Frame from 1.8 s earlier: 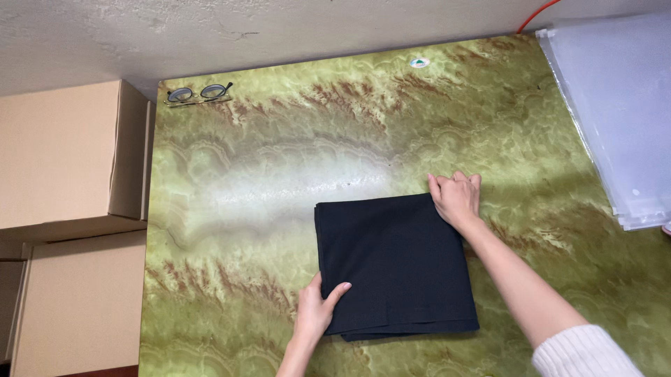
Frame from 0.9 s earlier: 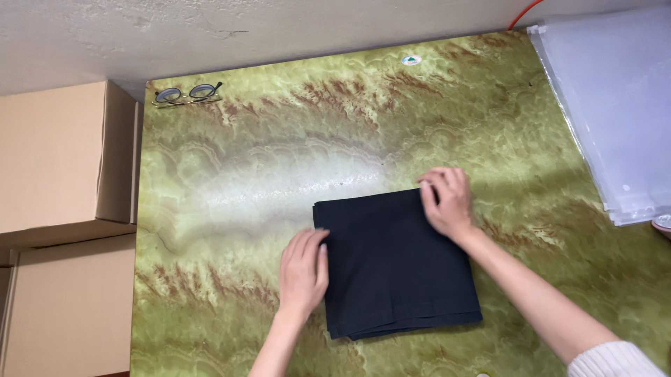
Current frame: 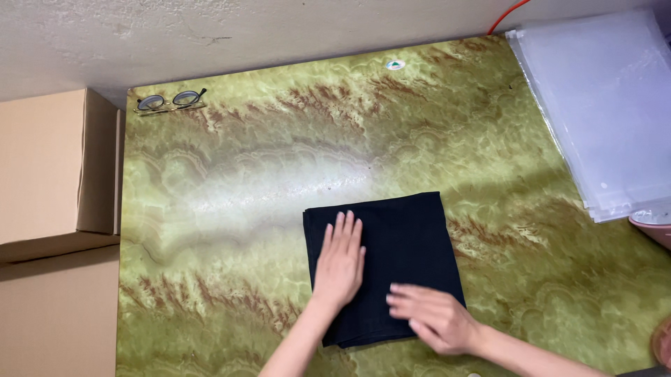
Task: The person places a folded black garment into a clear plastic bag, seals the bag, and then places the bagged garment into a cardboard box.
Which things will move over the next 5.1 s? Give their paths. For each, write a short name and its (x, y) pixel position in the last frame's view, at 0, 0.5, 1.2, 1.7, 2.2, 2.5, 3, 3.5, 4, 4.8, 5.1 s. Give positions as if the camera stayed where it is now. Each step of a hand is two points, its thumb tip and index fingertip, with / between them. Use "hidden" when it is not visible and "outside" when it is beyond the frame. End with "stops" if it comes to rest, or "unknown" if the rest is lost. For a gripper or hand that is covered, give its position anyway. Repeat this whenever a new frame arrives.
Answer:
folded black garment: (383, 269) (383, 269) (381, 268) (354, 226) (352, 224) (352, 224) (346, 226) (316, 231) (273, 243) (219, 263) (213, 263)
clear plastic zip bag: (602, 111) (602, 111) (602, 111) (602, 111) (602, 111) (607, 112) (594, 125) (576, 124) (431, 143) (381, 157) (380, 160)
left hand: (363, 247)/(359, 220) (396, 307)/(381, 265) (384, 339)/(388, 288) (377, 296)/(369, 245) (376, 294)/(368, 244) (376, 294)/(368, 244) (374, 293)/(365, 245) (355, 289)/(335, 246) (325, 282)/(293, 252) (285, 278)/(241, 262) (298, 273)/(262, 256)
right hand: (411, 321)/(392, 312) (366, 243)/(349, 221) (516, 199)/(534, 179) (576, 190)/(595, 176) (586, 192)/(579, 184) (586, 178)/(586, 171) (489, 214)/(485, 180) (474, 209)/(490, 185) (372, 263)/(376, 228) (464, 236)/(495, 226) (460, 253)/(455, 258)

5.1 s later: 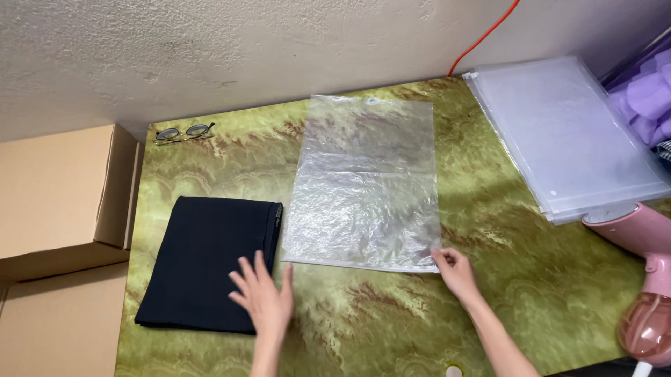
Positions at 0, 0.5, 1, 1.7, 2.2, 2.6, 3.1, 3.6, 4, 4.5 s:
clear plastic zip bag: (366, 182) (368, 189) (376, 193) (377, 192) (382, 190) (389, 188) (391, 187) (396, 187) (394, 188) (390, 183)
left hand: (287, 265)/(256, 252) (399, 279)/(404, 285) (433, 287)/(438, 298) (427, 290)/(426, 295) (392, 274)/(393, 280) (349, 262)/(352, 269) (321, 258)/(323, 266) (308, 253)/(308, 258) (280, 247)/(257, 226) (265, 260)/(257, 225)
right hand: (433, 251)/(430, 258) (435, 282)/(432, 283) (441, 288)/(443, 303) (443, 287)/(448, 305) (450, 281)/(460, 302) (464, 278)/(476, 299) (469, 276)/(479, 296) (477, 274)/(477, 290) (421, 280)/(418, 264) (383, 279)/(373, 257)

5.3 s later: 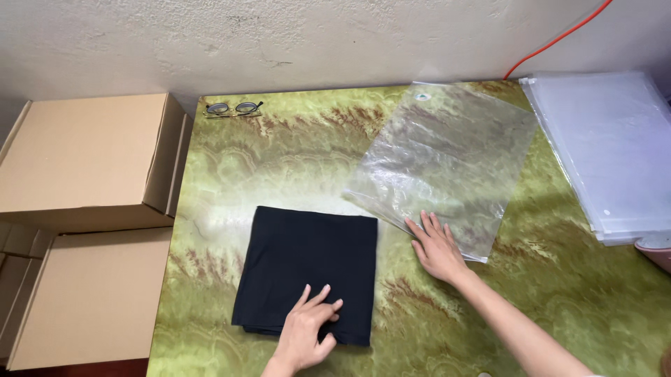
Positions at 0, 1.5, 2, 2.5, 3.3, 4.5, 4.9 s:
folded black garment: (308, 274) (321, 282) (380, 292) (397, 291) (383, 284) (392, 280) (388, 274)
left hand: (327, 336)/(340, 311) (295, 243)/(284, 240) (369, 237)/(367, 238) (388, 239)/(389, 238) (366, 218)/(367, 225) (355, 217)/(361, 220) (351, 219)/(345, 233)
right hand: (414, 243)/(407, 219) (431, 239)/(413, 234) (427, 234)/(410, 222) (438, 229)/(430, 216) (456, 254)/(446, 233) (481, 266)/(483, 261) (462, 283)/(488, 261)

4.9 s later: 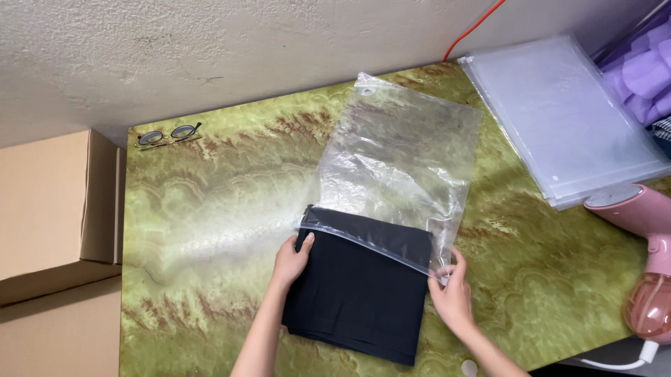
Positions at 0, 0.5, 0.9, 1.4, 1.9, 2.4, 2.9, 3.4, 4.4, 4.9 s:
folded black garment: (359, 283) (357, 286) (354, 286) (353, 283) (354, 284) (352, 283) (357, 278) (365, 273) (351, 260) (360, 267)
clear plastic zip bag: (394, 176) (396, 178) (402, 178) (409, 181) (411, 182) (414, 179) (415, 183) (403, 178) (400, 190) (408, 202)
left hand: (311, 235)/(308, 249) (306, 300)/(281, 299) (296, 295)/(286, 288) (276, 302)/(270, 288) (283, 297)/(293, 293) (319, 307)/(298, 286) (328, 300)/(319, 288) (336, 294)/(331, 279) (326, 282)/(328, 272) (336, 289)/(339, 278)
right hand: (432, 276)/(454, 250) (436, 283)/(412, 252) (434, 285)/(408, 257) (429, 291)/(406, 262) (430, 289)/(407, 263) (406, 272)/(398, 257) (354, 225)/(341, 204) (338, 227)/(325, 208) (409, 294)/(383, 260) (351, 240)/(338, 213)

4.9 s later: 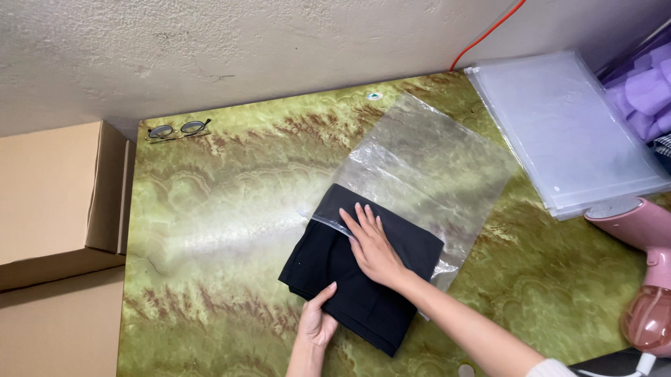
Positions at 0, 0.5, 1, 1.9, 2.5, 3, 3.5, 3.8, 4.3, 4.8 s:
folded black garment: (361, 266) (364, 259) (342, 242) (361, 254) (368, 245) (370, 241) (372, 231) (372, 235) (379, 223) (396, 190)
clear plastic zip bag: (411, 203) (394, 197) (370, 178) (387, 202) (386, 195) (392, 207) (383, 217) (384, 218) (385, 214) (384, 207)
left hand: (336, 286)/(339, 276) (340, 278)/(339, 265) (322, 264)/(325, 253) (339, 272)/(340, 258) (343, 259)/(336, 246) (342, 256)/(329, 243) (341, 245)/(326, 233) (323, 244)/(347, 243) (346, 253)/(317, 252) (362, 224)/(346, 220)
right hand: (353, 238)/(342, 211) (328, 238)/(315, 217) (394, 260)/(367, 235) (328, 232)/(311, 212) (372, 264)/(344, 240) (379, 285)/(354, 258) (355, 305)/(334, 269) (370, 251)/(360, 231) (383, 232)/(374, 216) (391, 221)/(385, 204)

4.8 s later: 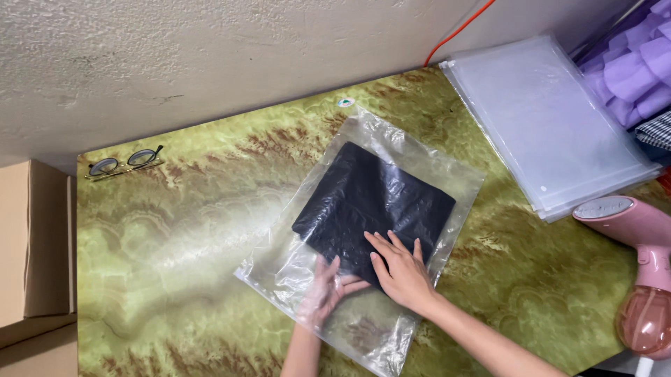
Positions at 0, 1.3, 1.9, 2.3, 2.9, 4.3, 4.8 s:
folded black garment: (375, 215) (394, 182) (391, 185) (382, 178) (328, 158) (330, 166) (330, 166)
clear plastic zip bag: (365, 236) (366, 235) (367, 236) (365, 229) (354, 205) (351, 213) (351, 214)
left hand: (342, 258)/(325, 247) (294, 264)/(297, 244) (242, 265)/(248, 264) (252, 292)/(254, 293) (311, 329)/(313, 333) (301, 338)/(304, 339) (302, 336)/(303, 342)
right hand: (374, 255)/(365, 234) (411, 260)/(411, 235) (410, 261)/(412, 260) (414, 250)/(425, 245) (410, 189)/(421, 185) (300, 347)/(305, 358) (306, 344)/(307, 347)

